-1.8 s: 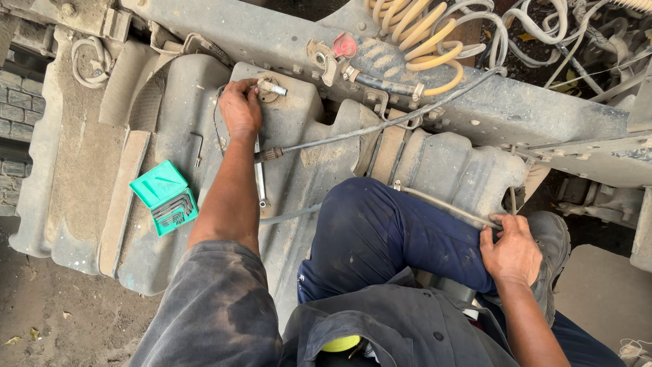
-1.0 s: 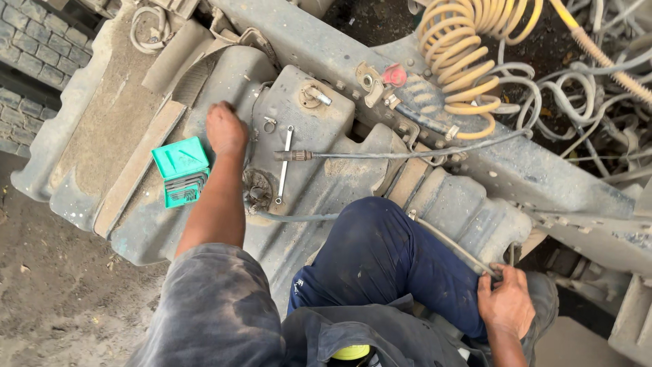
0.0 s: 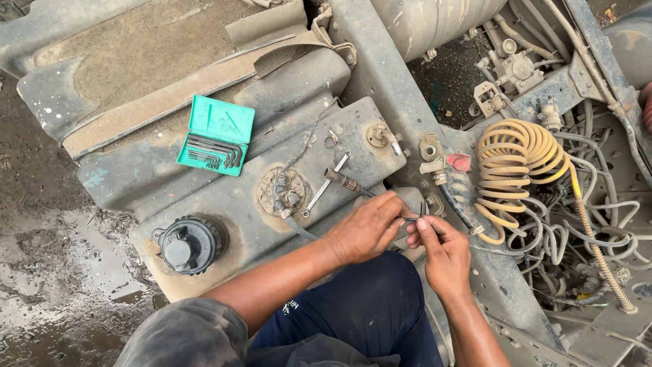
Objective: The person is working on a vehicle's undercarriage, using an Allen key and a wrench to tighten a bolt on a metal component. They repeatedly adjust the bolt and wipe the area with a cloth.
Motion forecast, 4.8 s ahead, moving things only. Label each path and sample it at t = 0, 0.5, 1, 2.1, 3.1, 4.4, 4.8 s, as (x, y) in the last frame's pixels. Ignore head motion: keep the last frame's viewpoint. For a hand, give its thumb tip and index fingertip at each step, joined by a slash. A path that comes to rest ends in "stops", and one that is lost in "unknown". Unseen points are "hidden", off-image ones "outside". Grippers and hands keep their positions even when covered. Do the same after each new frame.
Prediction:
black L-shaped Allen key: (416, 216) (392, 129) stops
left hand: (398, 225)/(400, 213) (305, 83)/(296, 62) (316, 88)/(311, 68) (319, 88)/(315, 67) (318, 88)/(314, 67) (317, 83)/(313, 63) (317, 83)/(315, 61)
right hand: (419, 221)/(409, 218) (391, 117)/(393, 120) (391, 118)/(398, 122) (387, 125)/(392, 118) (388, 133)/(390, 109) (397, 122)/(385, 127) (390, 130)/(399, 123)

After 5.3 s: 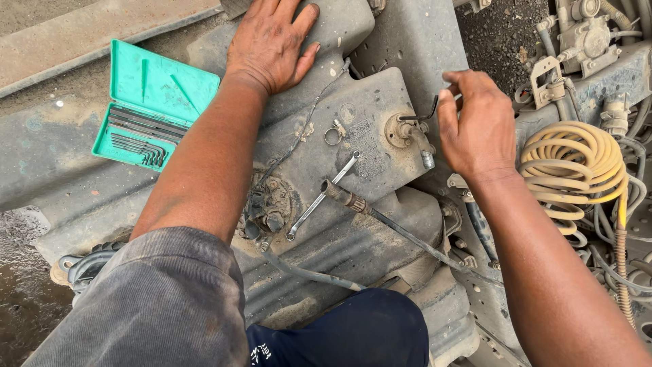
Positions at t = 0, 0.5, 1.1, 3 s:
right hand: (441, 96)/(440, 85) (411, 132)/(416, 109) (453, 91)/(444, 84) (425, 133)/(433, 113)

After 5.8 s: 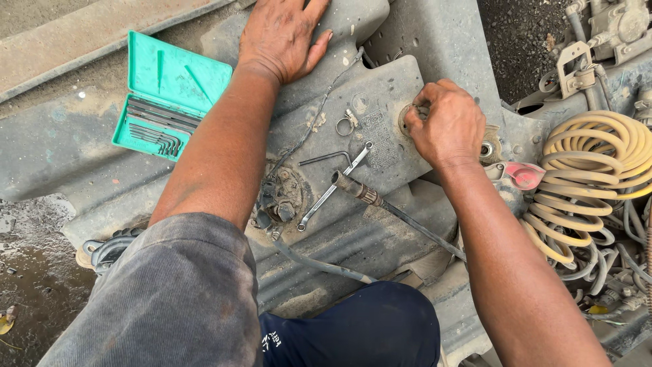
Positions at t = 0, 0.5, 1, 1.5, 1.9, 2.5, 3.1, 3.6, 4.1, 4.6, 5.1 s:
right hand: (411, 113)/(421, 107) (409, 114)/(423, 107) (408, 115)/(419, 108) (410, 108)/(422, 104) (419, 102)/(429, 85) (417, 127)/(436, 115) (414, 137)/(430, 104) (419, 135)/(433, 98) (444, 186)/(468, 145) (449, 301)/(449, 270) (444, 294)/(438, 266)

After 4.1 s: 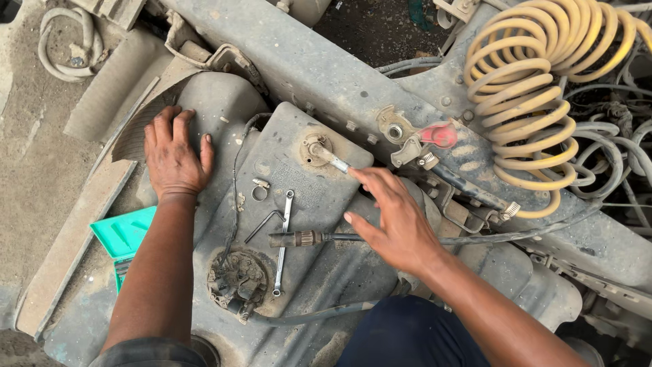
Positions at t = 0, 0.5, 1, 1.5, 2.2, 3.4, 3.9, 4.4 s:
left hand: (207, 140)/(191, 114) (199, 135)/(186, 114) (193, 129)/(180, 104) (193, 131)/(179, 106) (189, 140)/(173, 112) (188, 140)/(169, 116) (185, 142)/(167, 118) (187, 127)/(172, 102)
right hand: (353, 217)/(357, 169) (441, 313)/(431, 278) (435, 307)/(422, 277) (432, 308)/(418, 283) (435, 305)/(418, 289) (436, 305)/(419, 290) (436, 299)/(418, 286) (429, 293)/(413, 279)

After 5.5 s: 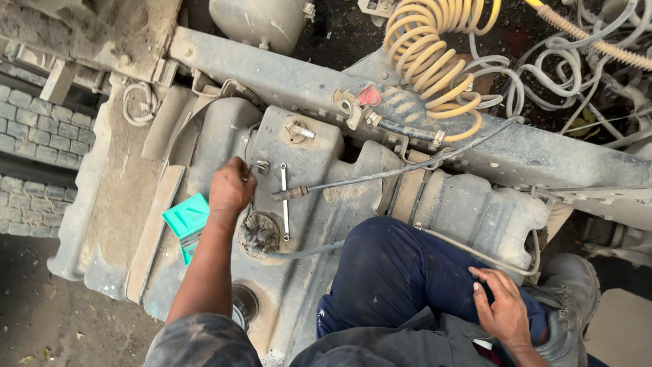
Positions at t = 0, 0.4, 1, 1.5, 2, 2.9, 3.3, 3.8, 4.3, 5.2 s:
black L-shaped Allen key: (250, 175) (286, 102) (282, 100) (292, 108) (288, 111) (281, 115) (269, 119) (291, 111) (289, 112) (296, 116)
left hand: (254, 174)/(248, 167) (286, 107)/(281, 109) (290, 107)/(283, 109) (293, 110)/(290, 110) (306, 109)/(293, 108) (275, 94)/(262, 114) (264, 99)/(258, 114) (290, 107)/(282, 103) (290, 99)/(287, 105) (286, 117)/(279, 111)
right hand: (475, 284)/(472, 268) (472, 279)/(463, 263) (468, 283)/(461, 267) (467, 282)/(459, 267) (462, 281)/(455, 266) (455, 277)/(451, 264) (453, 275)/(449, 262) stops

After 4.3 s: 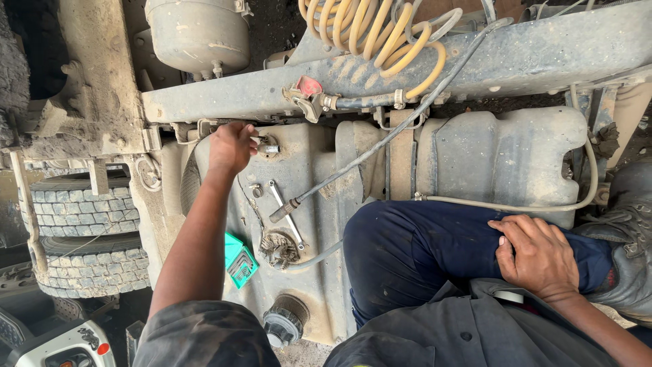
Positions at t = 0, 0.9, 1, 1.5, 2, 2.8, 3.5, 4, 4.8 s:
left hand: (250, 125)/(253, 130) (252, 146)/(244, 142) (248, 135)/(240, 145) (251, 142)/(230, 132) (245, 129)/(244, 142) (248, 149)/(243, 140) (228, 131)/(247, 143) (251, 141)/(239, 146) (249, 132)/(250, 130)

